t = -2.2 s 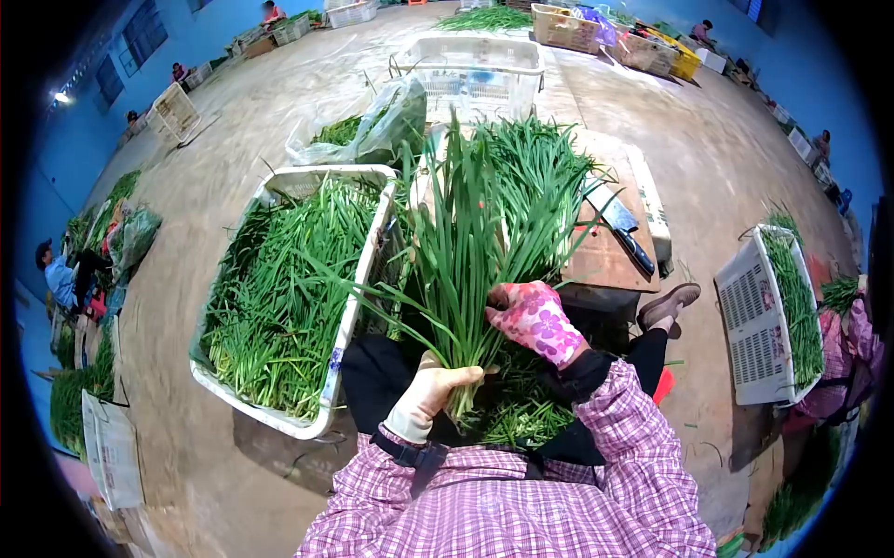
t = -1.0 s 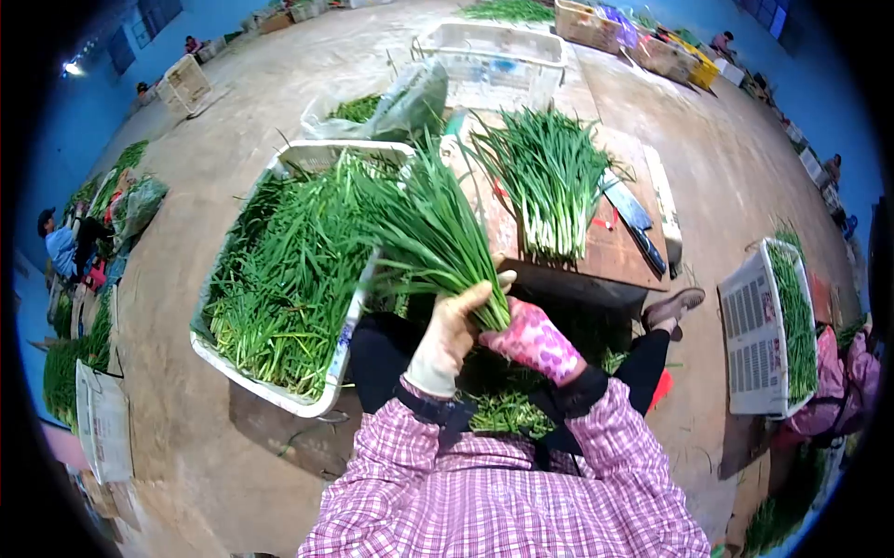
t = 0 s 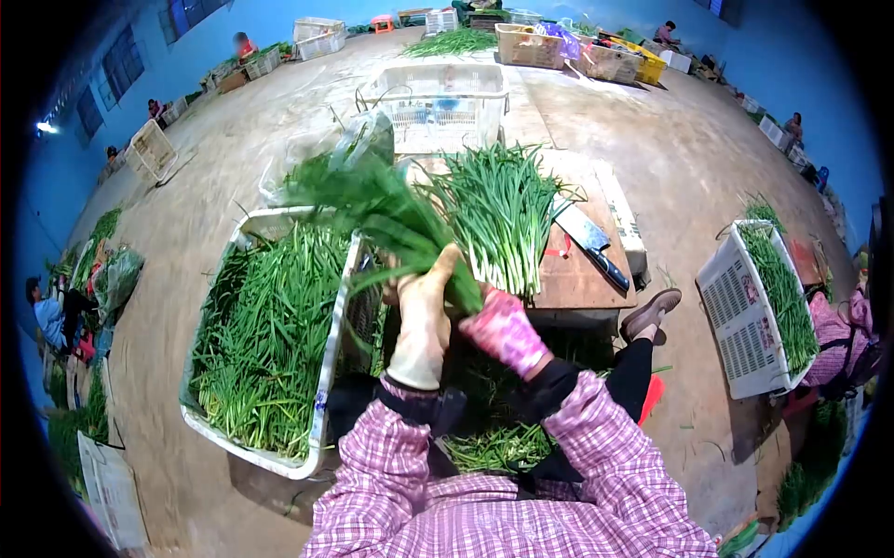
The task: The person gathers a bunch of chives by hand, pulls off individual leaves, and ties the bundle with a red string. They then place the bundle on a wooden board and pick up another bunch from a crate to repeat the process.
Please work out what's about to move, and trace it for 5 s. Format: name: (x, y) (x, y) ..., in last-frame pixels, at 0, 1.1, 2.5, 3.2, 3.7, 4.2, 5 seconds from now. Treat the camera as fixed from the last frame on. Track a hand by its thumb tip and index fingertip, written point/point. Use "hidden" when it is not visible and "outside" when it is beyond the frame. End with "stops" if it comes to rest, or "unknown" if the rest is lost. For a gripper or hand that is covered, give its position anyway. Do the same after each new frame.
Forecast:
bunch of green chives: (395, 220) (502, 220) stops
left hand: (446, 247)/(435, 242) (529, 245)/(489, 182) (522, 237)/(494, 176) (494, 208)/(477, 182) (485, 192)/(458, 170) (531, 246)/(528, 214) (526, 248)/(522, 212)
right hand: (460, 322)/(466, 293) (534, 236)/(534, 235) (536, 272)/(523, 275) (527, 254)/(525, 256) (528, 360)/(527, 355) (541, 205)/(541, 208) (554, 108)/(558, 121)

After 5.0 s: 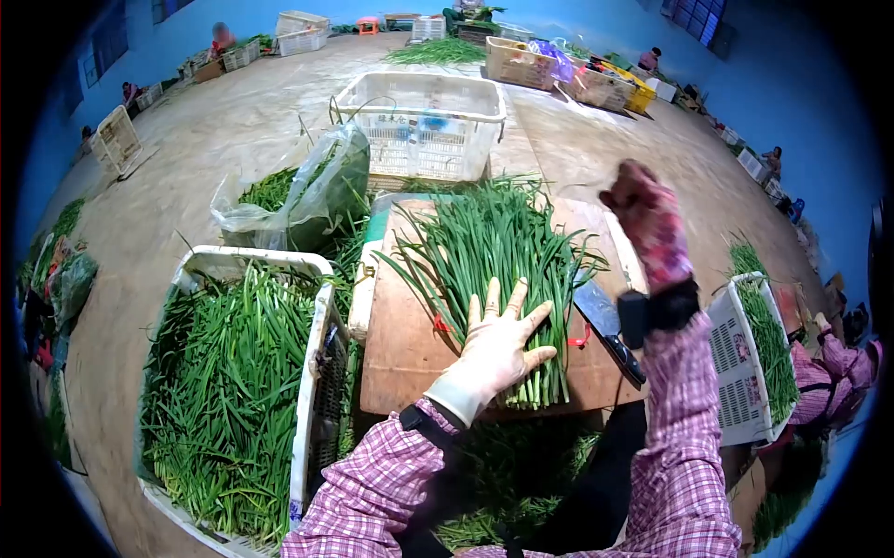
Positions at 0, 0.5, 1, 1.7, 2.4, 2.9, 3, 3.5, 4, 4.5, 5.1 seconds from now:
red string: (577, 342) (577, 342) (577, 342) (577, 342) (577, 342) (577, 342) (577, 342) (577, 342) (578, 339) (583, 344) (458, 339)
right hand: (622, 180)/(623, 198) (550, 242)/(554, 231) (634, 246)/(619, 245) (579, 338)/(576, 327) (532, 259)/(535, 254) (586, 357)/(575, 356) (592, 357)/(589, 354) (593, 377)/(590, 377) (590, 327)/(588, 323) (574, 359)/(577, 352) (569, 367)/(581, 346)

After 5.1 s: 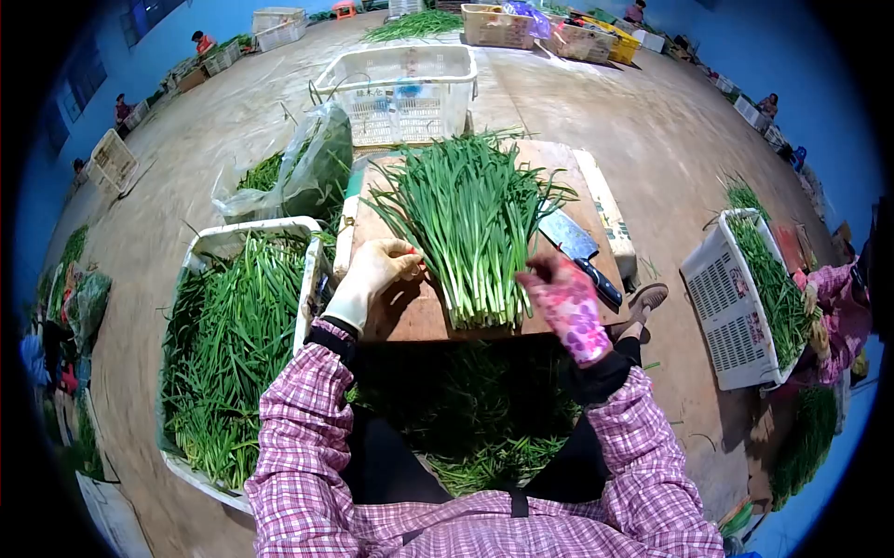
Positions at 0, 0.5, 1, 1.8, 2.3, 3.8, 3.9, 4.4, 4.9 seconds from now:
red string: (422, 265) (544, 262) stops
left hand: (419, 257)/(418, 256) (477, 251)/(496, 236) (478, 249)/(492, 233) (476, 252)/(489, 237) (448, 231)/(459, 211) (500, 347)/(498, 338) (505, 340)/(494, 332) (513, 341)/(509, 343) (389, 292)/(378, 266)
right hand: (517, 275)/(533, 259) (495, 270)/(499, 248) (497, 277)/(504, 265) (507, 281)/(505, 270) (555, 287)/(560, 289) (551, 386)/(553, 375) (556, 323)/(554, 316) (532, 365)/(533, 358) (557, 276)/(572, 265)

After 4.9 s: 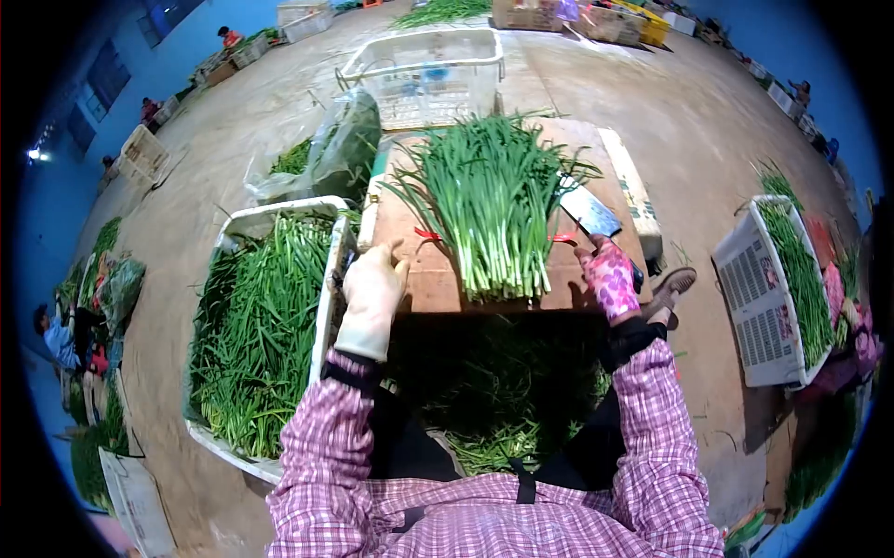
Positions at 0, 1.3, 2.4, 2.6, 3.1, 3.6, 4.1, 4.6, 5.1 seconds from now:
bunch of green chives: (489, 206) (462, 211) (466, 204) (462, 204) (459, 206) (463, 204) (466, 208) stops
red string: (562, 240) (530, 215) (544, 217) (545, 221) (538, 232) (543, 239) (543, 240) (546, 230) (533, 230)
left hand: (407, 264)/(397, 239) (528, 227)/(531, 232) (537, 213)/(536, 210) (535, 213)/(528, 209) (535, 217)/(527, 214) (541, 223)/(533, 219) (539, 240)/(537, 232) (524, 244)/(539, 226) (524, 240)/(535, 191)
right hand: (576, 252)/(592, 242) (536, 196)/(535, 194) (549, 217)/(548, 215) (546, 222)/(551, 221) (541, 237)/(543, 235) (549, 255)/(547, 245) (534, 257)/(536, 255) (559, 230)/(558, 226) (534, 230)/(540, 228)

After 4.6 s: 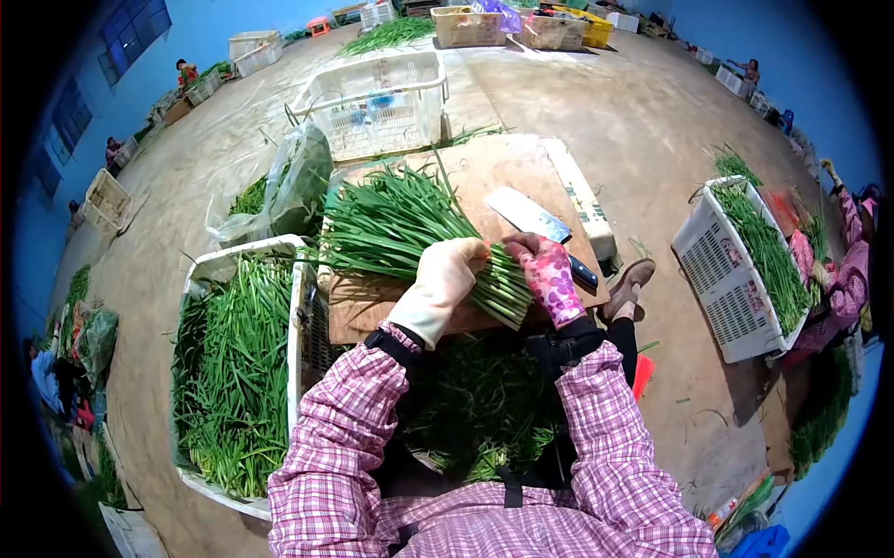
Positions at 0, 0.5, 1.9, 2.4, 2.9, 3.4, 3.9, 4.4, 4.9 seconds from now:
red string: (494, 247) (481, 248) (492, 245) (500, 240) (489, 239) (488, 242) (487, 245) (487, 247) (474, 260)
left hand: (474, 263)/(487, 245) (474, 260)/(478, 212) (486, 248)/(487, 244) (491, 240)/(493, 236) (483, 234)/(481, 237) (478, 244)/(477, 248) (478, 254)/(478, 255) (479, 256)/(479, 261) (477, 219)/(478, 225)
right hand: (506, 246)/(505, 241) (483, 249)/(489, 245) (490, 239)/(491, 239) (497, 238)/(496, 237) (491, 233)/(492, 233) (488, 234)/(494, 235) (487, 238)/(493, 241) (489, 240)/(493, 241) (497, 263)/(486, 257)

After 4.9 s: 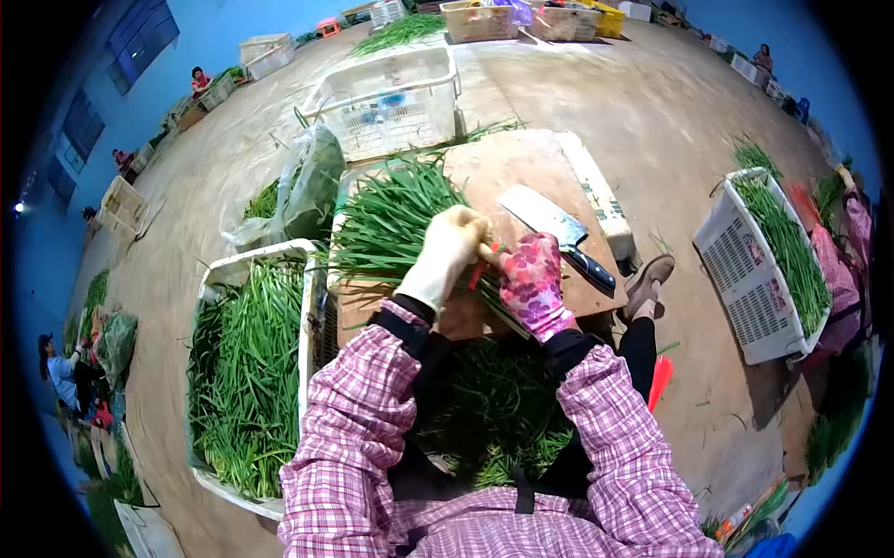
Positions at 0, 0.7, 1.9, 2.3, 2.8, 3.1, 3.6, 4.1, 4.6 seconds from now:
bunch of green chives: (416, 233) (419, 238) (420, 239) (423, 237) (422, 237) (423, 234) (425, 236) (437, 237) (424, 250)
red string: (482, 265) (490, 243) (496, 257) (502, 256) (492, 256) (501, 247) (495, 253) hidden hidden
cleaver with black handle: (553, 226) (553, 226) (553, 226) (553, 226) (553, 226) (553, 226) (553, 226) (550, 224) (575, 229)
left hand: (484, 222)/(485, 229) (496, 249)/(488, 213) (488, 261)/(486, 255) (497, 262)/(498, 250) (489, 252)/(493, 237) (496, 249)/(491, 245) (491, 265)/(504, 247) (495, 306)/(536, 234) (496, 291)/(520, 214)
right hand: (506, 268)/(494, 262) (489, 246)/(494, 226) (506, 248)/(501, 238) (506, 246)/(506, 244) (516, 232)/(503, 219) (514, 243)/(514, 243) (513, 227)/(510, 221) (583, 276)/(588, 255) (576, 297)/(598, 256)

